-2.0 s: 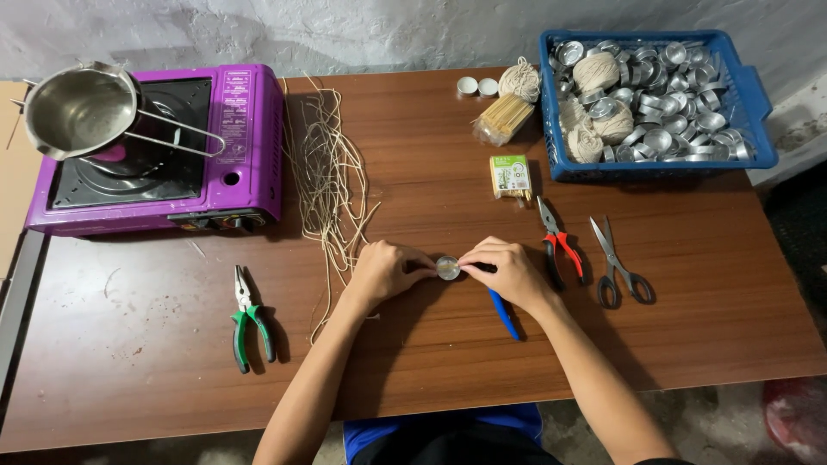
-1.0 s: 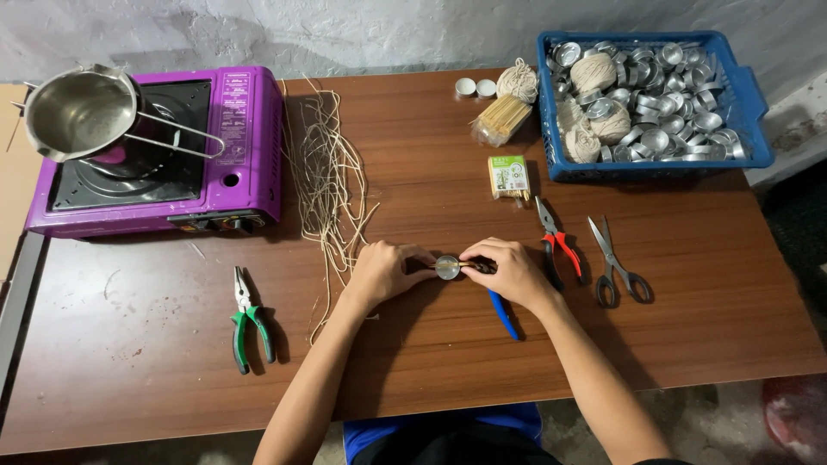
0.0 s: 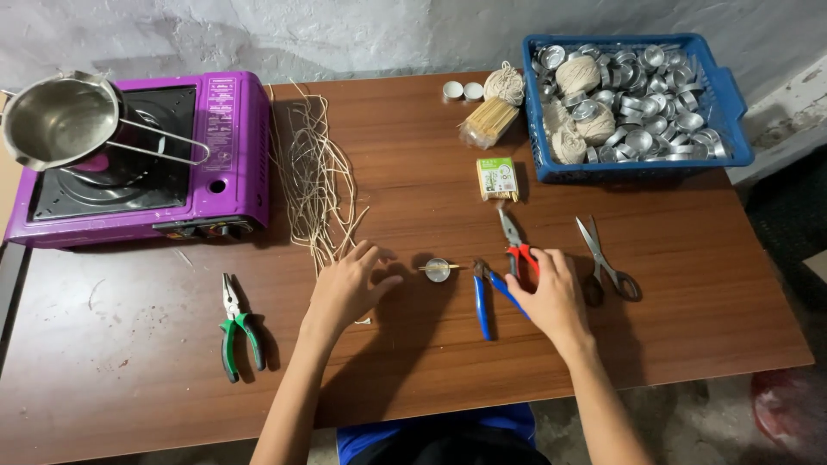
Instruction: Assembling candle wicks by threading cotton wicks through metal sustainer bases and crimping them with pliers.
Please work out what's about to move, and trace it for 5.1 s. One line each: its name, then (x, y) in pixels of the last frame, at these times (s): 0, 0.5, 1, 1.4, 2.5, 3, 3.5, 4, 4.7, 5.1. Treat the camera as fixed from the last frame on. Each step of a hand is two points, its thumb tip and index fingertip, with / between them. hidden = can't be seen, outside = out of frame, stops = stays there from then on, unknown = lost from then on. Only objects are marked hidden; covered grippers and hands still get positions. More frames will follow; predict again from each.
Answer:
aluminium tealight cup with toothpicks across it: (437, 270) (437, 270) (437, 270) (437, 270) (442, 264) (439, 263) (462, 250) (584, 233) (656, 225) (650, 227)
blue-handled cutters: (491, 292) (487, 291) (472, 293) (464, 291) stops
red-handled pliers: (518, 249) (511, 257) stops
black-handled scissors: (602, 264) (596, 248) (541, 245) (514, 239) (525, 250) stops
left hand: (396, 283)/(393, 260) (384, 311)/(377, 293) (396, 311)/(390, 295) (383, 308)/(375, 295) (375, 307)/(371, 297) (375, 305)/(371, 295) (375, 305)/(371, 293) (372, 304)/(371, 293) (374, 296)/(370, 290) (378, 295)/(372, 287)
right hand: (508, 279)/(531, 254) (544, 281)/(589, 256) (491, 297)/(532, 254) (480, 296)/(519, 249) (439, 279)/(443, 252) (440, 279)/(444, 250) (460, 265)/(465, 240) (582, 251)/(590, 226) (653, 237)/(658, 219) (664, 214)/(678, 194)

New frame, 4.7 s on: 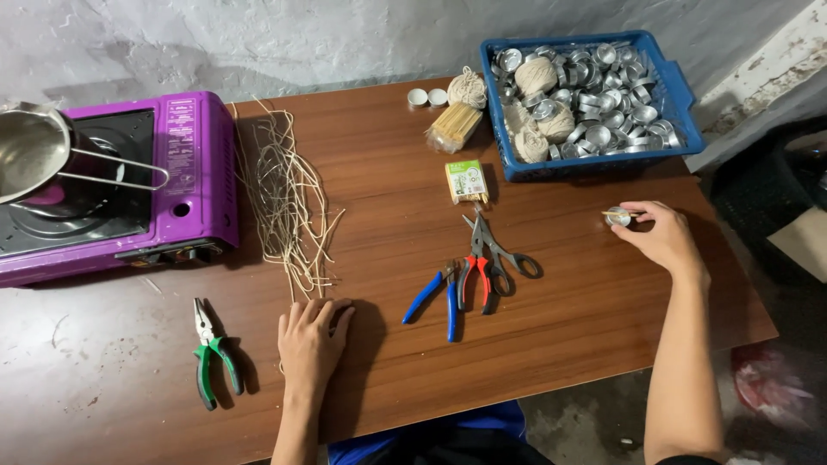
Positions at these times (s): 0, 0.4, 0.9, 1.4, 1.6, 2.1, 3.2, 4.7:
empty aluminium tealight cup: (544, 110) (544, 110) (544, 110) (561, 99) (514, 119) (420, 221) stops
long cotton wick strand: (280, 367) (280, 367) (280, 367) (280, 367) (280, 367) (275, 366) (279, 352) (283, 342)
left hand: (348, 309)/(343, 304) (352, 308)/(345, 301) (347, 306)/(344, 303) (344, 307)/(342, 303) (340, 306)/(339, 302) (337, 305)/(330, 300) (365, 261)/(363, 257) (378, 255)/(376, 255)
right hand: (615, 229)/(619, 211) (624, 206)/(635, 186) (548, 121)/(564, 96) (551, 111)/(569, 85) (516, 137)/(519, 125) (428, 238)/(425, 228) (380, 262)/(375, 255) (388, 251)/(389, 253)

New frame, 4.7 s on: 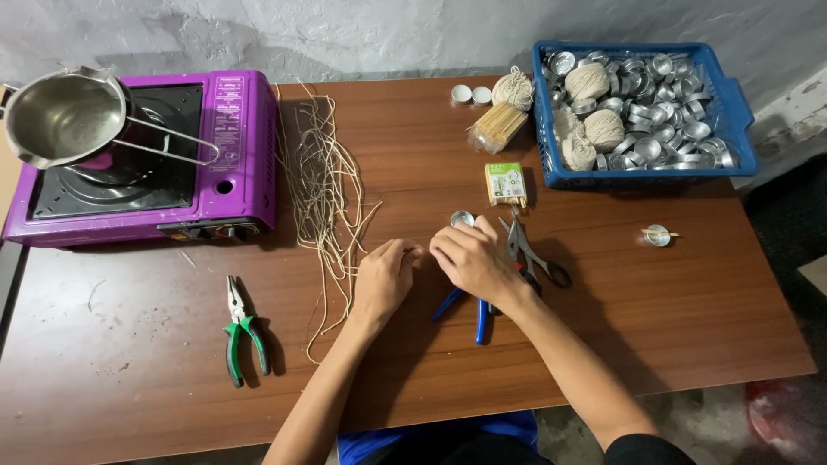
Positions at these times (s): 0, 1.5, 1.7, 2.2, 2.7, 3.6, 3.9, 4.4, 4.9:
pair of wooden toothpicks: hidden (519, 203) (520, 202) (522, 202) (522, 203) (531, 225) (463, 249) (429, 259) (438, 266)
left hand: (420, 252)/(417, 252) (408, 250)/(407, 246) (408, 250)/(408, 246) (409, 251)/(408, 247) (410, 251)/(408, 247) (403, 246)/(406, 242) (425, 256)/(423, 246) (439, 261)/(436, 265) (431, 254)/(430, 255)
right hand: (433, 250)/(434, 251) (519, 213)/(523, 216) (520, 216)/(524, 218) (521, 213)/(524, 216) (519, 211)/(522, 211) (540, 248)/(539, 251) (476, 271)/(475, 270) (438, 274)/(439, 260) (434, 270)/(432, 262)

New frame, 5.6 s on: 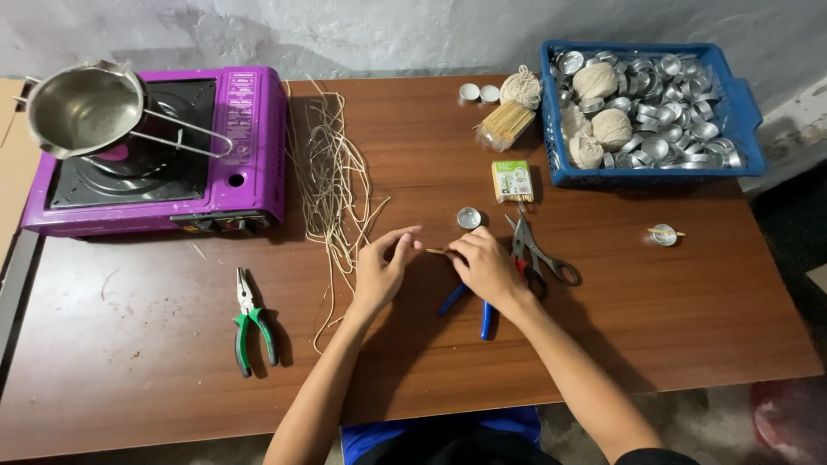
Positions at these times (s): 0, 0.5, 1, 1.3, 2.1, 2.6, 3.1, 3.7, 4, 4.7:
blue-handled cutters: (472, 298) (455, 292) (465, 298) (466, 309) (465, 290) (455, 286) stops
left hand: (407, 238)/(421, 227) (413, 240)/(414, 237) (417, 244)/(421, 243) (411, 240)/(411, 253) (428, 248)/(430, 255) (430, 248)/(433, 255) stops
right hand: (451, 255)/(447, 251) (452, 289)/(487, 287) (444, 329)/(471, 301) (461, 336)/(472, 318) (463, 291)/(449, 290) (452, 294)/(443, 288) (449, 297)/(445, 287) (445, 296)/(442, 287) (444, 297)/(440, 288) (450, 291)/(443, 285)

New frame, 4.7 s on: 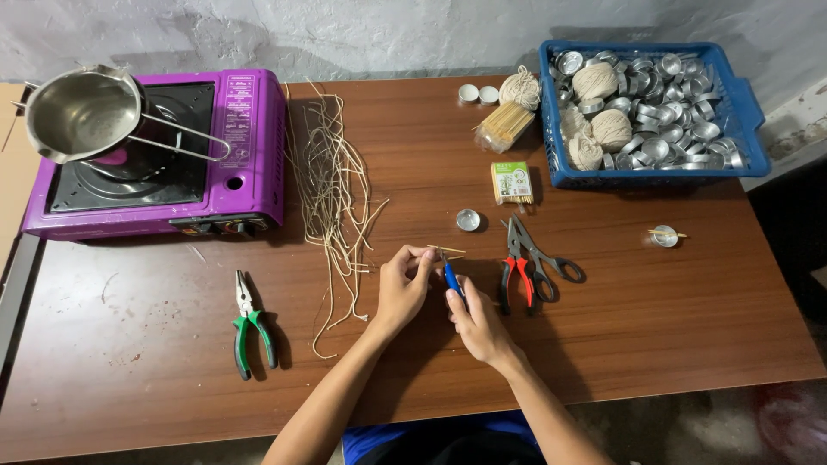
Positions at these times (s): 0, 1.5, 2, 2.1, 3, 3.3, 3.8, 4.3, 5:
blue-handled cutters: (454, 282) (457, 281) (476, 287) (465, 295) (446, 312) stops
long cotton wick strand: (328, 325) (328, 327) hidden hidden hidden hidden hidden hidden (306, 335)
left hand: (433, 253)/(437, 256) (431, 251)/(437, 255) (374, 252)/(371, 249) (357, 260)/(354, 256) (330, 273)/(317, 279) (349, 282)/(341, 278) (362, 312)/(364, 314) (333, 297)/(342, 303) (419, 311)/(411, 295)
right hand: (450, 292)/(443, 287) (455, 291)/(451, 281) (466, 309)/(477, 277) (457, 320)/(472, 280) (456, 281)/(454, 263) (453, 263)/(454, 250) (455, 259)/(457, 256) (455, 263)/(461, 260) (455, 268)/(463, 258)

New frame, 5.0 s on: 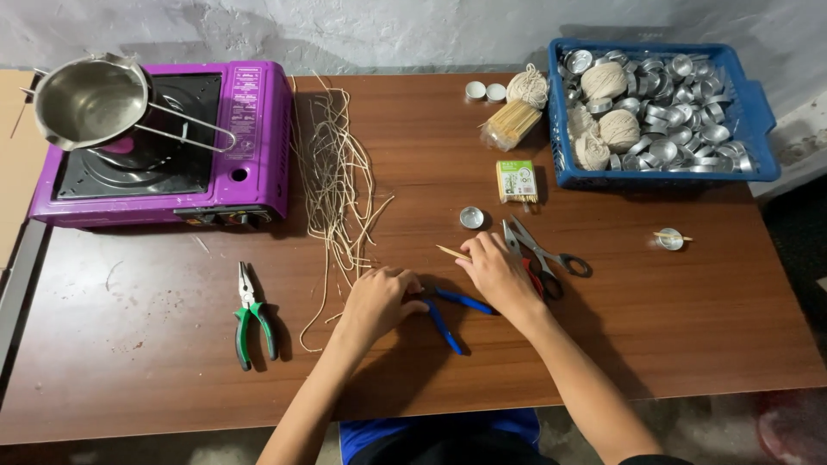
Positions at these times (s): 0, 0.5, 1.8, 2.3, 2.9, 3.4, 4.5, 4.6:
blue-handled cutters: (450, 307) (471, 314) (594, 284) stops
pair of wooden toothpicks: (454, 253) (454, 253) (451, 250) (451, 257) (439, 251) (433, 246) (434, 253) (434, 253)
left hand: (420, 307)/(413, 290) (424, 267)/(423, 259) (414, 240)/(424, 236) (415, 240)/(421, 237) (411, 240)/(414, 238) (421, 244)/(419, 239) (438, 257)/(425, 256) (439, 260)/(426, 255)
right hand: (457, 265)/(466, 255) (470, 340)/(490, 302) (462, 256)/(468, 254) (465, 268)/(469, 262) (451, 257)/(444, 253) (440, 257)/(436, 245) (436, 263)/(435, 254) (436, 262)/(434, 252)

